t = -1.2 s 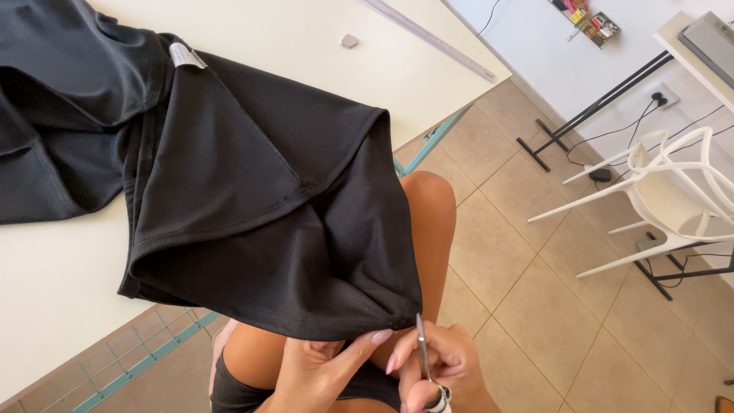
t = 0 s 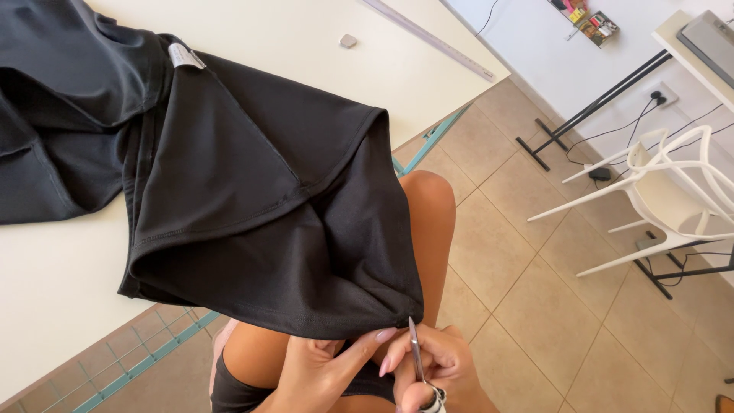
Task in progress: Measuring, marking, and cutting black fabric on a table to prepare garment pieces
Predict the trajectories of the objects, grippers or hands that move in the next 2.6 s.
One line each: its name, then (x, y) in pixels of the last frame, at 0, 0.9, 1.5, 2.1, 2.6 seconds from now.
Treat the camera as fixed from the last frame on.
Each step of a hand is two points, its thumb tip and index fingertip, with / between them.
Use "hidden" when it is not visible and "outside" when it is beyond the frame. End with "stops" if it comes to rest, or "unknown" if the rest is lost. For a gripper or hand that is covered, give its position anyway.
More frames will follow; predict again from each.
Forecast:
right hand: (403, 402)/(386, 374) (405, 403)/(384, 377) (388, 405)/(376, 383) (410, 407)/(378, 381) (409, 407)/(378, 384)

